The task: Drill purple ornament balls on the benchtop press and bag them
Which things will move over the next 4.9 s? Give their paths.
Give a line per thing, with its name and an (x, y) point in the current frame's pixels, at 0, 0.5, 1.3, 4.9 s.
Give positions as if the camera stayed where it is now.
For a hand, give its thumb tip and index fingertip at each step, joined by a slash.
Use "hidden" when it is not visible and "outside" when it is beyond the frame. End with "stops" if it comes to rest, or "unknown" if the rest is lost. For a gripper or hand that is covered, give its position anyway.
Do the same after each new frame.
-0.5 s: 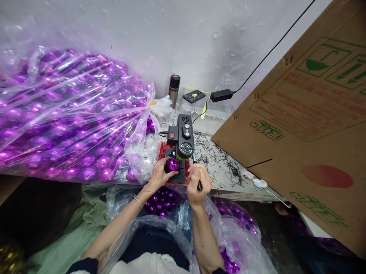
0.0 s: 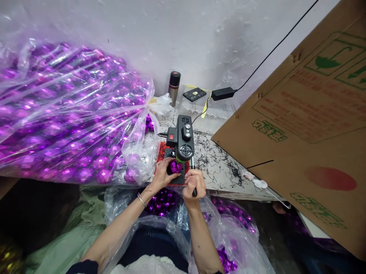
black drill press lever handle: (194, 185) (193, 186) (194, 184) (201, 179)
left hand: (177, 172)/(175, 160) (177, 172)/(175, 160) (179, 172)/(176, 159) (147, 148)/(147, 141)
right hand: (194, 177)/(185, 184) (192, 180)/(183, 185) (193, 177)/(185, 186) (179, 197)/(174, 188)

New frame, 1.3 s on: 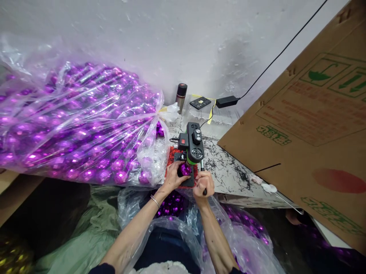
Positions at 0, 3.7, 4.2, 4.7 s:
shiny purple ornament ball: hidden (158, 153) (175, 169) (181, 170)
black drill press lever handle: (204, 185) (211, 179) stops
left hand: (187, 176)/(184, 163) (161, 151)/(158, 146) (176, 168)/(174, 165) (183, 175)/(179, 163)
right hand: (203, 179)/(196, 187) (189, 199)/(184, 191) (187, 202)/(181, 192) (200, 199)/(197, 188)

